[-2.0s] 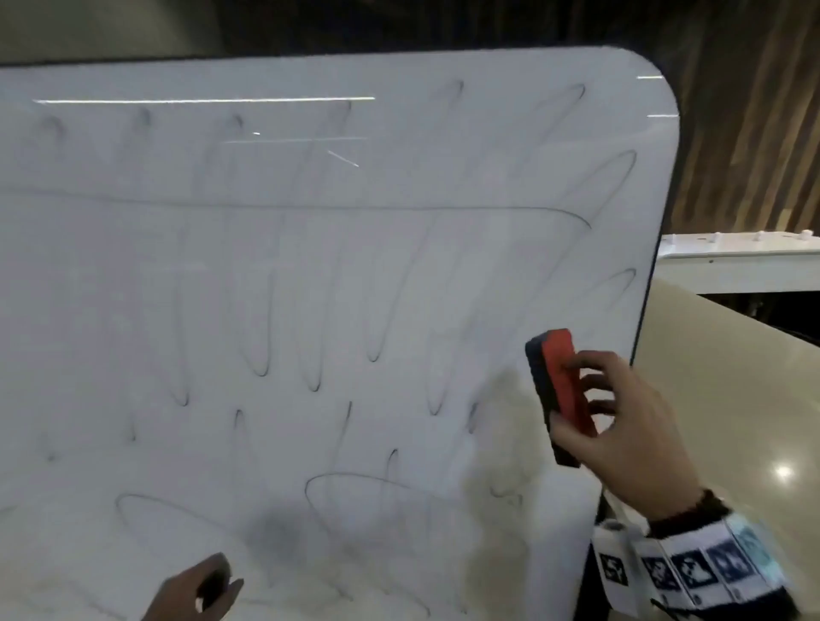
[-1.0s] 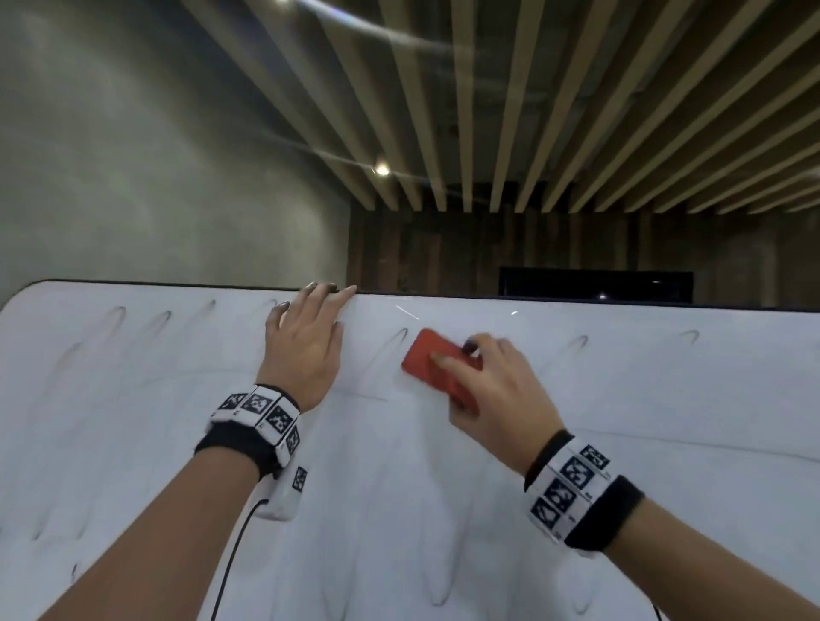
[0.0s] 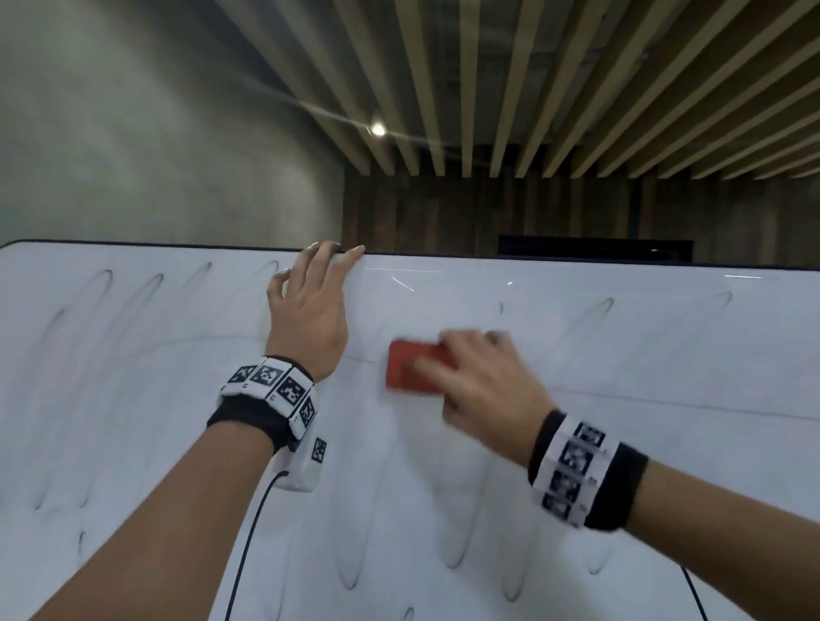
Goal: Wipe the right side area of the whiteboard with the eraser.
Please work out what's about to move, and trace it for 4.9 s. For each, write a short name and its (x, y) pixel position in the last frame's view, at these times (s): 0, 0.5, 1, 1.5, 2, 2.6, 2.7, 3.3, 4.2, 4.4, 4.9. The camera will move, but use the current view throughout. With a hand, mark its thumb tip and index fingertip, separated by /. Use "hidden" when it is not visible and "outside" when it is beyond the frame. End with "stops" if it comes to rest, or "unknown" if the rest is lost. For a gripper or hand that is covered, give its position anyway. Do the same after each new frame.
red whiteboard eraser: (425, 368) (549, 288) (544, 334) (470, 426) (483, 441) (604, 373) (724, 330) (668, 339) (631, 384) (619, 448) (815, 368)
left hand: (327, 301)/(352, 248) (337, 300)/(351, 249) (415, 285)/(417, 250) (416, 286)/(416, 250) (426, 287)/(416, 253) (439, 284)/(415, 253) (474, 285)/(445, 250) (551, 295)/(518, 257) (548, 297)/(518, 257) (547, 298)/(518, 257) (574, 286)/(541, 253)
right hand: (459, 402)/(428, 366) (546, 327)/(555, 271) (547, 377)/(543, 321) (497, 460)/(466, 415) (507, 474)/(479, 427) (611, 405)/(608, 350) (703, 357)/(734, 303) (657, 376)/(672, 320) (633, 424)/(627, 371) (635, 484)/(612, 432) (802, 400)/outside

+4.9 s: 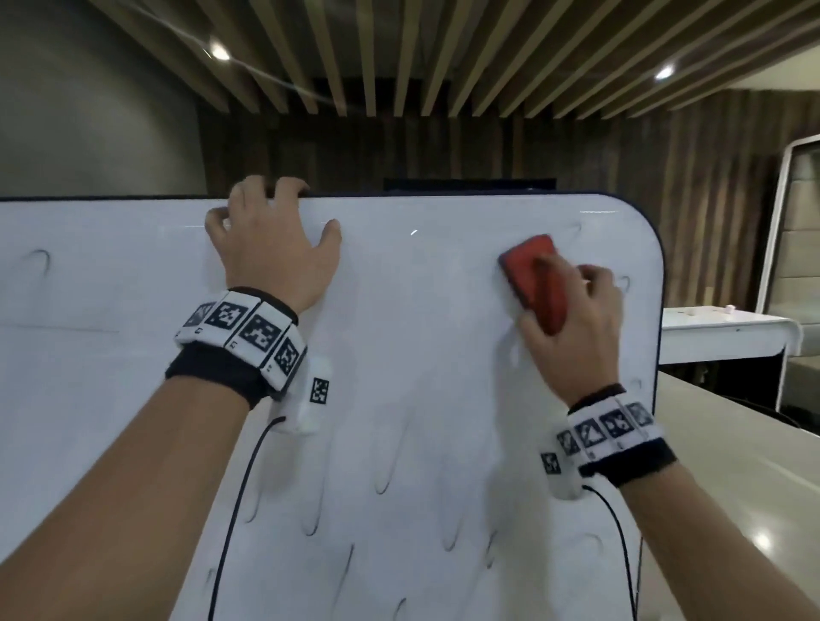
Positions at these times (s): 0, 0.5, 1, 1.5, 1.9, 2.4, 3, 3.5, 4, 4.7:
red whiteboard eraser: (538, 283) (626, 251) (625, 286) (644, 332) (560, 319) (530, 289) (562, 365) (587, 397) (608, 455) (612, 428)
left hand: (331, 223)/(300, 189) (408, 239)/(378, 192) (410, 240)/(376, 191) (412, 248)/(376, 191) (409, 251)/(373, 190) (413, 254)/(376, 189) (415, 253)/(375, 187) (420, 258)/(375, 191) (420, 257)/(373, 190) (426, 254)/(378, 189)
right hand: (529, 312)/(548, 257) (599, 268)/(645, 232) (594, 297)/(638, 271) (619, 342)/(660, 321) (543, 345)/(565, 306) (517, 314)/(530, 274) (537, 385)/(563, 352) (554, 411)/(589, 383) (577, 469)/(608, 443) (599, 453)/(611, 412)

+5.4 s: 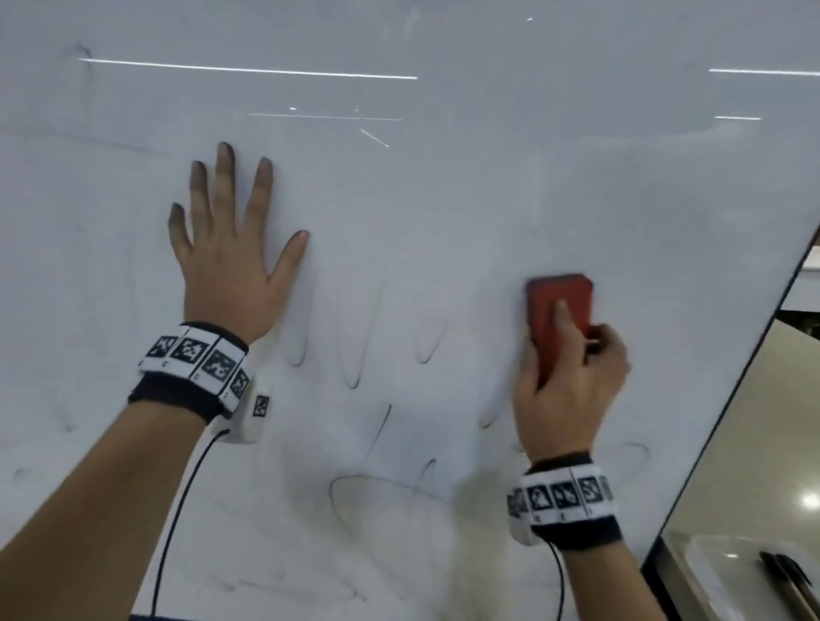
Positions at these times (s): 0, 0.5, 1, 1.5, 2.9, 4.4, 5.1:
red whiteboard eraser: (559, 323) (398, 312) (463, 361) (525, 371) (315, 398) (206, 71) (304, 343)
left hand: (297, 233)/(257, 165) (297, 236)/(260, 171) (296, 242)/(261, 179) (294, 247)/(259, 182) (193, 269)/(145, 202) (119, 272)/(123, 207) (184, 278)/(125, 210)
right hand: (529, 342)/(559, 307) (407, 340)/(398, 305) (446, 380)/(465, 349) (488, 383)/(526, 357) (343, 409)/(303, 398) (244, 125)/(203, 63) (310, 364)/(297, 336)

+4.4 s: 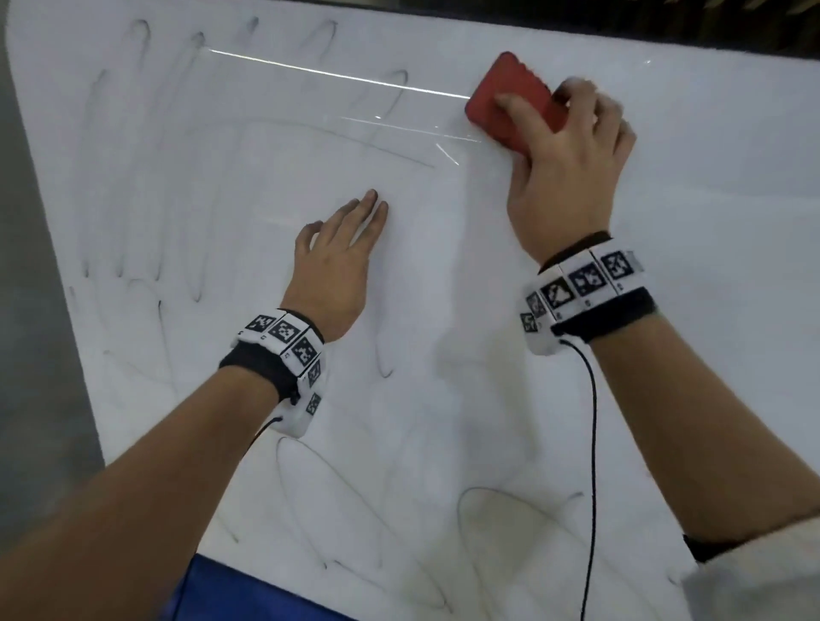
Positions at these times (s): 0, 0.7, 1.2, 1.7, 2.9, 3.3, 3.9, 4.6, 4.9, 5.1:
red whiteboard eraser: (516, 106) (496, 356) (566, 396) (517, 455) (609, 491) (547, 530) (545, 533) (622, 537) outside (683, 539)
left hand: (353, 261)/(377, 207) (414, 277)/(378, 210) (420, 295)/(375, 210) (501, 364)/(503, 314) (572, 396)/(564, 344) (582, 401)/(559, 346) (594, 405)/(559, 351) (585, 408)/(550, 355) stops
right hand: (531, 156)/(514, 100) (497, 377)/(493, 348) (558, 409)/(561, 385) (541, 471)/(519, 448) (622, 513)/(610, 495) (562, 556)/(543, 535) (561, 558)/(542, 537) (621, 560)/(625, 539) (797, 561)/outside (651, 546)/(680, 532)

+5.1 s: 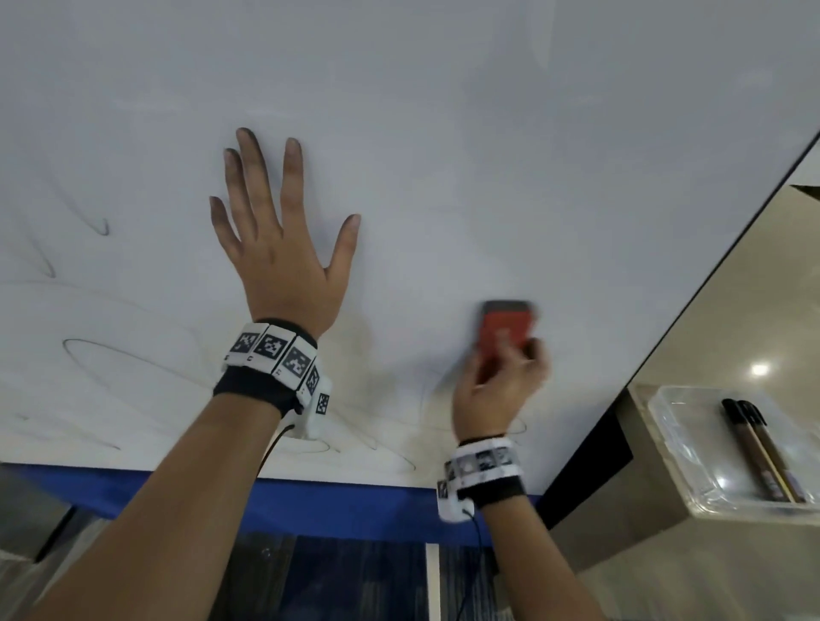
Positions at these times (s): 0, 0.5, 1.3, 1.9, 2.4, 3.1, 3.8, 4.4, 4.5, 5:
red whiteboard eraser: (504, 334) (587, 353) (467, 356) (491, 382) (516, 410) (528, 464) (493, 485) (477, 473) (472, 487) (455, 444)
left hand: (349, 211)/(282, 146) (348, 222)/(284, 155) (367, 260)/(301, 205) (366, 259)/(303, 208) (364, 263)/(303, 214) (359, 270)/(302, 222) (357, 278)/(299, 231) (357, 281)/(301, 235) (357, 283)/(303, 236) (355, 286)/(305, 243)
right hand: (476, 348)/(499, 328) (551, 355)/(587, 345) (459, 375)/(471, 361) (466, 395)/(482, 383) (494, 425)/(508, 415) (517, 455)/(538, 462) (487, 477)/(502, 483) (469, 466)/(483, 471) (469, 481)/(475, 482) (445, 443)/(464, 447)

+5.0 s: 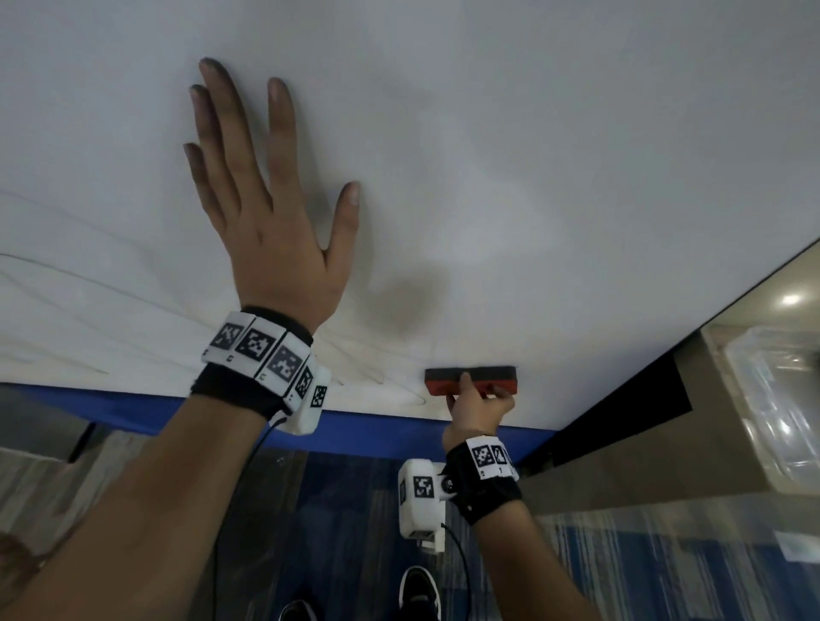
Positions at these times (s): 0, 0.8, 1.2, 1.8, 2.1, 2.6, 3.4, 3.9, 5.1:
red whiteboard eraser: (470, 380) (435, 393) (418, 351) (396, 407) (393, 341) (387, 333) (325, 323) (335, 408) hidden
left hand: (344, 178)/(262, 104) (345, 192)/(274, 125) (338, 200)/(276, 126) (297, 232)/(276, 154) (306, 232)/(281, 153) (308, 231)/(280, 155) (226, 218)/(167, 148) (229, 227)/(176, 161) unknown
right hand: (459, 379)/(480, 384) (425, 389)/(439, 392) (411, 350)/(444, 350) (391, 404)/(405, 411) (385, 337)/(418, 350) (379, 328)/(419, 331) (318, 319)/(351, 336) (328, 404)/(352, 406) unknown

